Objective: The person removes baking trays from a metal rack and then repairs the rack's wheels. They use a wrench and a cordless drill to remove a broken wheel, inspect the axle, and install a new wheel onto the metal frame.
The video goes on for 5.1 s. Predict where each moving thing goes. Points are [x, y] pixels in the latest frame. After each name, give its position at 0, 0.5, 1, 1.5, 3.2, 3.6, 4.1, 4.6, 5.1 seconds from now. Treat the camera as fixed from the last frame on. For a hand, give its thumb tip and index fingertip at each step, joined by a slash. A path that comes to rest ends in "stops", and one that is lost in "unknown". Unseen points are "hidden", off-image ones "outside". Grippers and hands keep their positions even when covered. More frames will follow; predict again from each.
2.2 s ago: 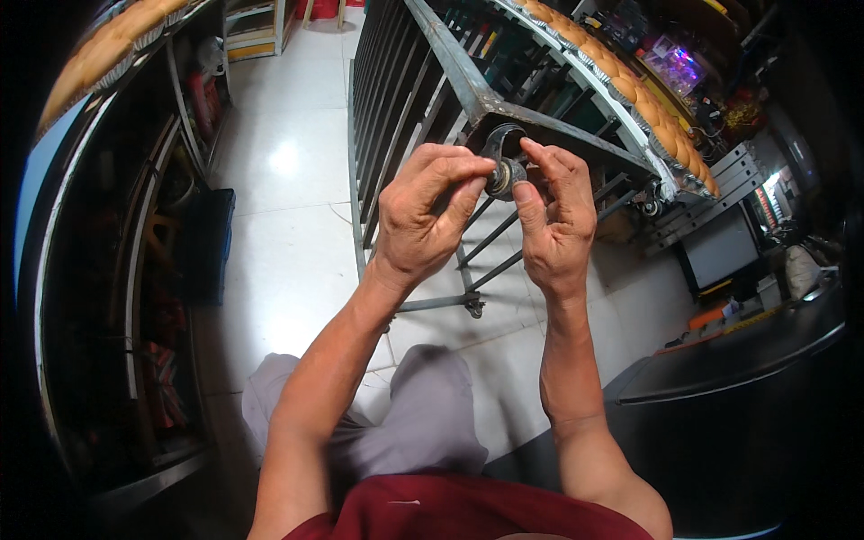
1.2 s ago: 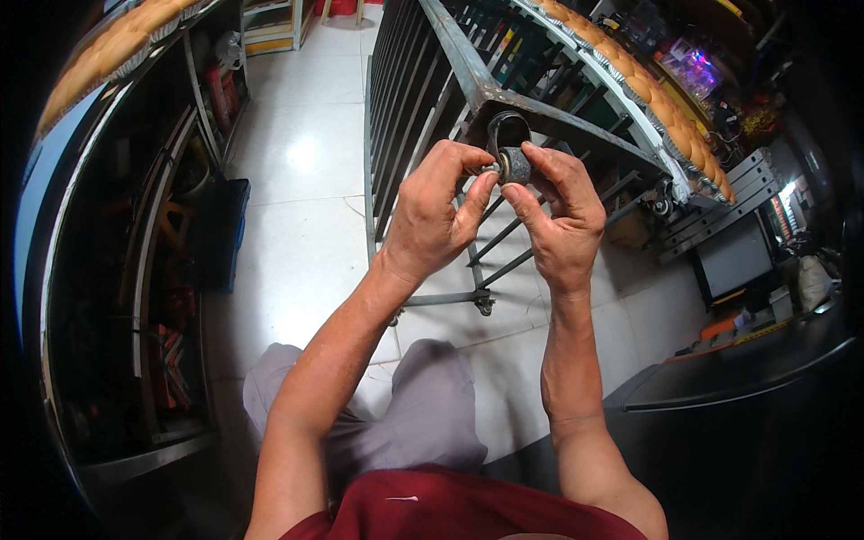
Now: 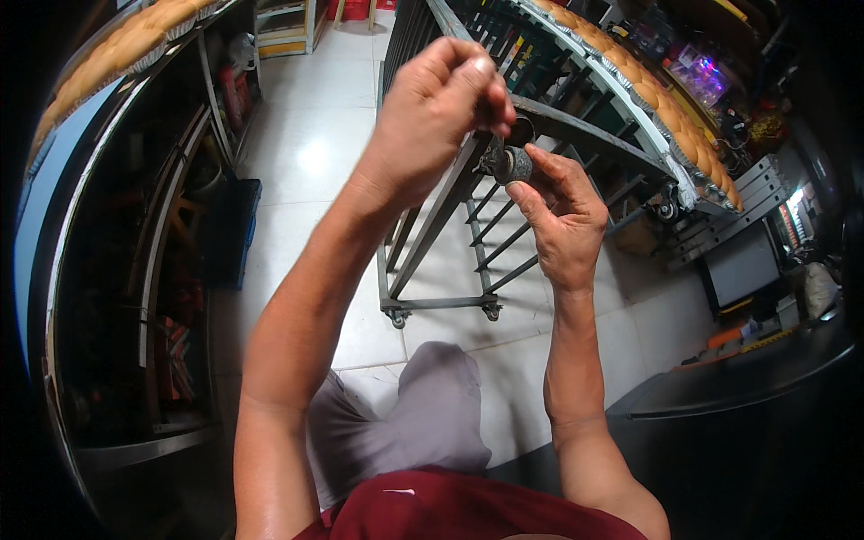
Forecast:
grey swivel caster wheel: [510, 163] [505, 162] [512, 163] [519, 165] hidden [512, 156] [505, 146] [564, 184] [628, 176]
left hand: [484, 58]/[495, 70] [380, 246]/[376, 224] [485, 169]/[487, 150] [497, 177]/[494, 168] [486, 172]/[480, 169] [509, 154]/[506, 145] [502, 149]/[503, 136] [511, 158]/[498, 125] unknown
right hand: [511, 189]/[529, 148] [500, 187]/[520, 145] [516, 172]/[529, 141] [525, 220]/[543, 185] [535, 178]/[529, 170] [547, 155]/[540, 149] [539, 155]/[535, 142] [586, 206]/[577, 181] outside

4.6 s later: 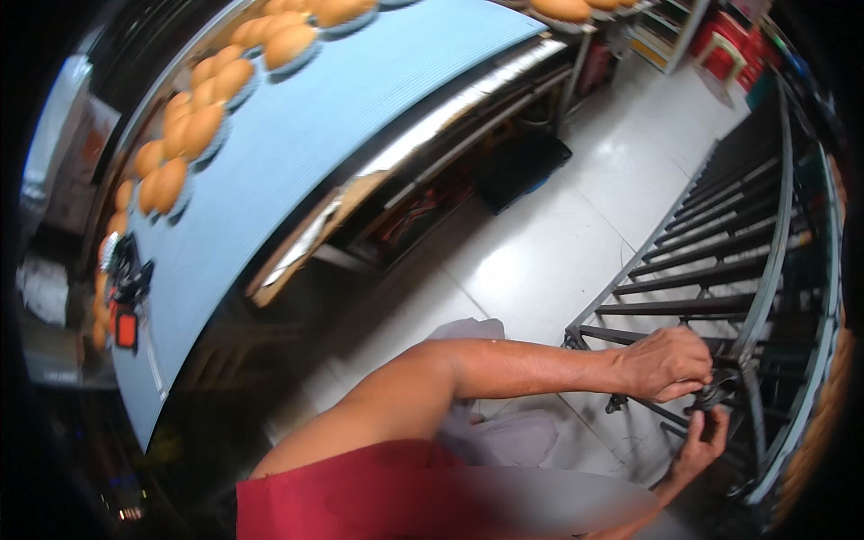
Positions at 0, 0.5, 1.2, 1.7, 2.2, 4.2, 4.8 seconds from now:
grey swivel caster wheel: [709, 396] [727, 426] stops
black ratchet wrench: hidden [147, 270] [147, 270] [147, 270] [148, 269] [134, 293] [360, 467]
orange cordless drill: [121, 321] [121, 321] [121, 321] [118, 329] [127, 332] [119, 345] [119, 345]
left hand: [693, 390]/[701, 380] [368, 501]/[369, 465] [167, 479]/[173, 473] [89, 338]/[88, 336] [99, 346]/[98, 339] [54, 318]/[69, 325] [142, 469]/[155, 453]
right hand: [698, 417]/[709, 405] outside outside [131, 391]/[142, 380] [89, 318]/[90, 312] unknown

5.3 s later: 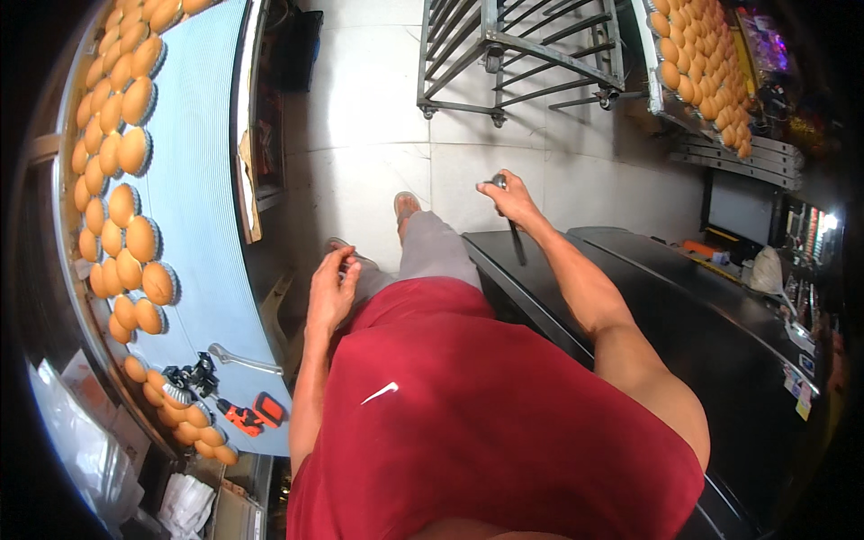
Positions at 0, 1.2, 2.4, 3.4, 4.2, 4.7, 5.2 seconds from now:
black ratchet wrench: [512, 223] [539, 70] [537, 69] [546, 106] [549, 85] [547, 77] [543, 78]
left hand: [355, 265]/[350, 249] [502, 9]/[522, 28] [507, 11]/[518, 39] [506, 12]/[517, 40] [501, 7]/[526, 38] [501, 7]/[530, 38] [500, 10]/[523, 37]
right hand: [480, 185]/[493, 186] [531, 45]/[533, 46] [520, 46]/[525, 47] [547, 78]/[536, 80] [554, 67]/[543, 62] [553, 60]/[541, 49] [543, 55]/[535, 51]

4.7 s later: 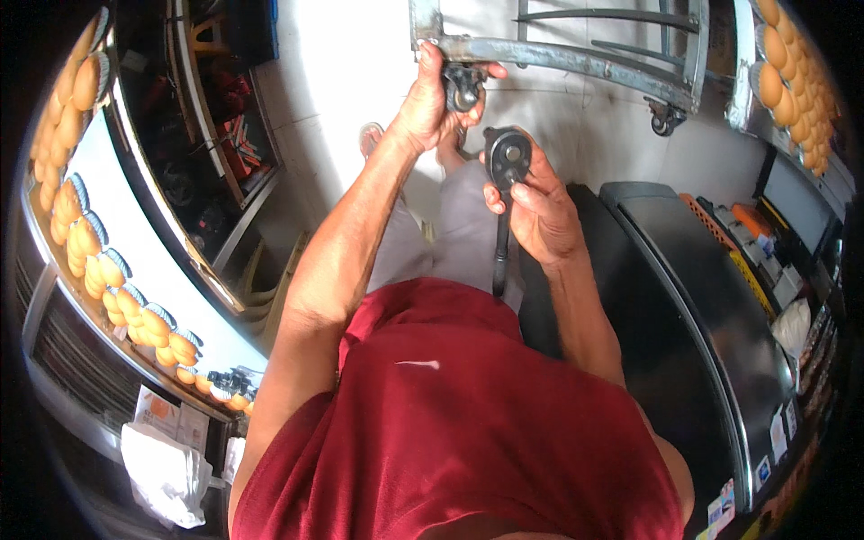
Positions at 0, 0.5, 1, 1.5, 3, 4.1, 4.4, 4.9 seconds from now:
grey swivel caster wheel: [463, 92] [462, 96] [457, 93] [456, 91] [456, 83] [458, 84] [455, 97] [448, 120]
black ratchet wrench: [504, 213] [496, 215] [499, 177] [491, 183] [484, 185] [492, 111] [488, 191] [479, 217]
left hand: [412, 45]/[498, 79] [416, 46]/[488, 69] [419, 44]/[475, 74] [421, 45]/[472, 74] [437, 37]/[461, 78] [441, 40]/[460, 89] [443, 73]/[455, 103] [411, 112]/[422, 110]
right hand: [518, 187]/[509, 130] [498, 176]/[493, 139] [499, 86]/[480, 111] [498, 78]/[484, 108] [479, 82]/[480, 107] [473, 87]/[486, 94] [486, 107]/[481, 119] [477, 113]/[481, 146]

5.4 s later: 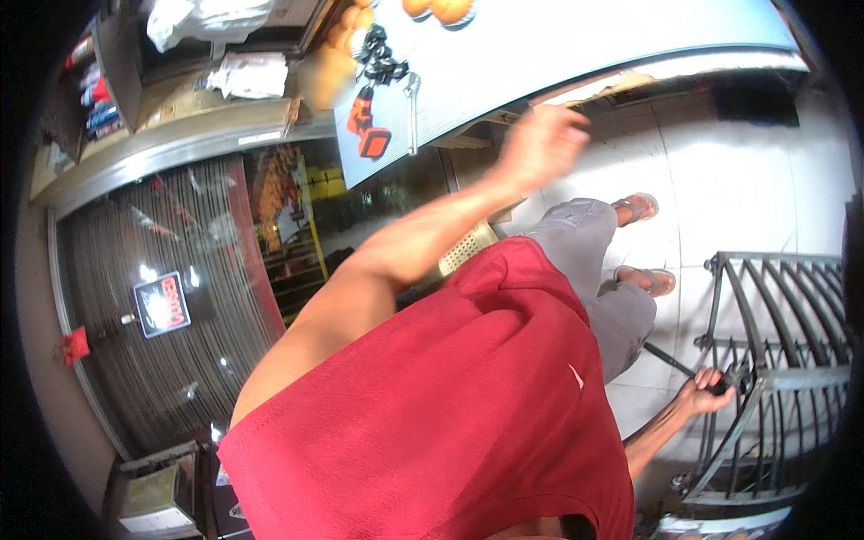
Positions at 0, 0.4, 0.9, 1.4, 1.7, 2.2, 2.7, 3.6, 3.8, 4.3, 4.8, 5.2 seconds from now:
black ratchet wrench: [686, 370] [686, 368] [679, 382] [664, 363] [689, 327] [707, 360] [720, 387] [706, 326] [708, 330] [694, 340] [708, 367] [716, 345]
orange cordless drill: [366, 124] [365, 123] [365, 129] [331, 108] [609, 180] [709, 366] [690, 438] [670, 429] [673, 437] [666, 443] [656, 449] [664, 447]
left hand: [574, 144]/[572, 125] [367, 115]/[356, 112] [370, 123]/[365, 128] [345, 101]/[346, 100] [630, 191]/[654, 168] [690, 386]/[725, 370] [721, 394]/[739, 356] [747, 323]/[737, 328] [756, 317]/[741, 332] [731, 358]/[727, 349] [749, 356]/[748, 363] [765, 339]/[762, 343]
right hand: [735, 388]/[717, 383] [735, 371]/[723, 365] [710, 362]/[695, 373] [708, 327]/[699, 337] [738, 301]/[721, 274] [709, 383]/[727, 361] [695, 442]/[706, 429] [678, 420]/[690, 412] [683, 431]/[697, 422] [681, 440]/[691, 430] [670, 445]/[680, 436] [678, 437]/[691, 434]

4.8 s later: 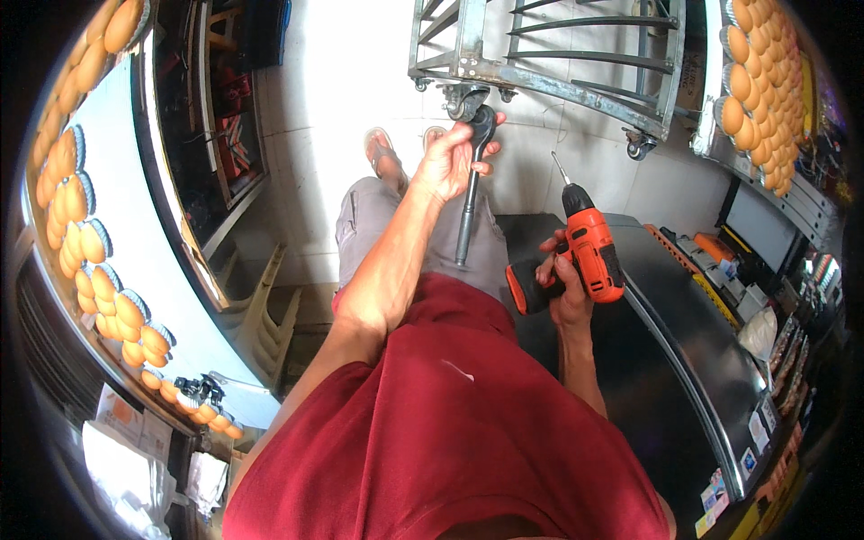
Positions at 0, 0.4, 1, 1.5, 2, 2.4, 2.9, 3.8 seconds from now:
grey swivel caster wheel: [466, 105] [466, 105] [466, 105] [473, 132] [479, 131] [477, 129] stops
black ratchet wrench: [473, 186] [435, 185] [430, 205] [433, 197] [432, 195] [414, 197] [427, 196] [442, 184]
orange cordless drill: [578, 259] [565, 262] [518, 165] [522, 159] [527, 155] [496, 135] [489, 137] [481, 127]
left hand: [463, 119]/[487, 108] [429, 103]/[448, 96] [437, 130]/[436, 131] [421, 107]/[431, 120] [439, 112]/[441, 125] [434, 110]/[434, 122] [441, 113]/[445, 131] [424, 104]/[445, 113]
right hand: [560, 259]/[560, 232] [542, 258]/[552, 227] [484, 175]/[491, 128] [493, 173]/[493, 132] [494, 167]/[496, 129] [462, 150]/[477, 116] [472, 156]/[473, 124] [464, 151]/[465, 115]

